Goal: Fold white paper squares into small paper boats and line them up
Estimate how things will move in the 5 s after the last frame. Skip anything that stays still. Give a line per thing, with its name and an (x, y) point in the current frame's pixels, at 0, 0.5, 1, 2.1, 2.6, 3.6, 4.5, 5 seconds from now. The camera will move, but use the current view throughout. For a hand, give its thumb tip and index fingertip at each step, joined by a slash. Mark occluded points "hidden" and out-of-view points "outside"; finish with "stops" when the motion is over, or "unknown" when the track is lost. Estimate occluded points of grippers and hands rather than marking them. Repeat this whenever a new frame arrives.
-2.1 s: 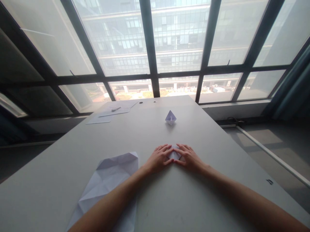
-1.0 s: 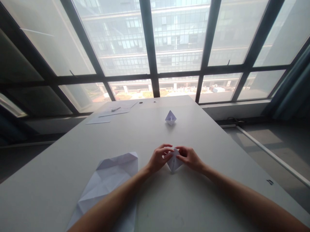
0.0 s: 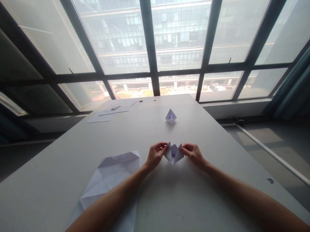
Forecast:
white folded paper boat: (174, 154) (171, 142) (169, 145) (175, 154) (175, 154) (174, 151) (177, 153) (177, 155)
left hand: (169, 146)/(169, 145) (157, 139)/(156, 140) (164, 143)/(157, 138) (173, 152)/(174, 149) (174, 153)/(174, 148) (173, 154)/(173, 145) (174, 153)/(176, 148) (175, 154)/(175, 148)
right hand: (180, 148)/(180, 152) (185, 141)/(185, 144) (182, 146)/(180, 142) (176, 153)/(175, 149) (174, 155)/(180, 159) (175, 154)/(177, 158) (178, 149)/(179, 154) (176, 150)/(177, 155)

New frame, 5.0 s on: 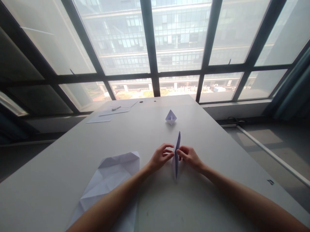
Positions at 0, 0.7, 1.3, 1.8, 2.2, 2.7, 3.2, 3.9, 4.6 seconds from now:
left hand: (175, 154)/(175, 148) (173, 153)/(172, 146) (173, 154)/(173, 148) (173, 156)/(173, 147) (170, 156)/(173, 149) (161, 145)/(163, 142) (161, 146)/(163, 143) (169, 156)/(171, 147) (170, 154)/(173, 150)
right hand: (176, 150)/(177, 155) (178, 153)/(181, 155) (181, 154)/(182, 150) (179, 154)/(178, 150) (179, 153)/(178, 150) (184, 144)/(186, 149) (177, 152)/(181, 155) (173, 154)/(177, 156) (186, 147)/(190, 150)

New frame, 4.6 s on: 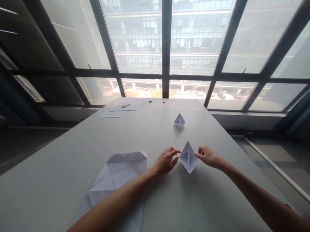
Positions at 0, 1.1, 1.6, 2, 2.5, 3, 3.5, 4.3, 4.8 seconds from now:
white folded paper boat: (188, 157) (188, 157) (194, 132) (193, 121) stops
creased white paper sheet: (118, 185) (118, 185) (118, 185) (118, 185) (118, 185) (118, 185) (118, 185) (131, 184) (136, 178)
left hand: (178, 158)/(182, 154) (171, 155)/(176, 149) (171, 154)/(175, 148) (171, 154)/(175, 148) (171, 154)/(174, 148) (171, 150)/(175, 148) (132, 162)/(137, 160) (129, 173)/(133, 165) (122, 168)/(129, 161)
right hand: (195, 154)/(199, 157) (190, 155)/(193, 159) (195, 130)/(197, 133) (194, 120)/(196, 122) (192, 121)/(194, 122) (195, 117)/(196, 120) (152, 172)/(153, 169) (157, 155)/(156, 142) (155, 162)/(155, 152)

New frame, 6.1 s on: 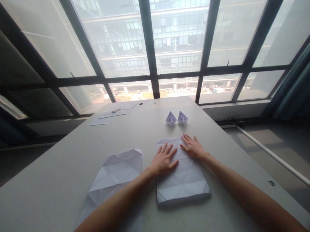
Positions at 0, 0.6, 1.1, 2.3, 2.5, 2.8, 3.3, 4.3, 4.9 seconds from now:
creased white paper sheet: (178, 164) (178, 164) (179, 162) (181, 157) (181, 157) (181, 158) (181, 158) (179, 156) (178, 153)
left hand: (178, 162)/(178, 148) (175, 158)/(176, 145) stops
right hand: (181, 146)/(182, 137) (176, 153)/(173, 144) (182, 147)/(182, 138) (189, 141)/(189, 133) (181, 148)/(178, 138) (179, 152)/(175, 143) (178, 153)/(176, 143) (181, 152)/(177, 148) (183, 148)/(178, 150)

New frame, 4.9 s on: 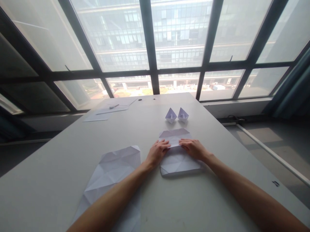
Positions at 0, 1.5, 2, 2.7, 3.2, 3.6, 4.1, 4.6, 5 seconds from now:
left hand: (169, 148)/(173, 146) (165, 143)/(168, 141) (174, 153)/(175, 142) unknown
right hand: (183, 146)/(178, 147) (189, 139)/(189, 129) (174, 151)/(173, 140) (182, 144)/(183, 135) (180, 146)/(178, 136) (175, 152)/(175, 140) (177, 148)/(178, 138) (177, 148)/(178, 138) unknown

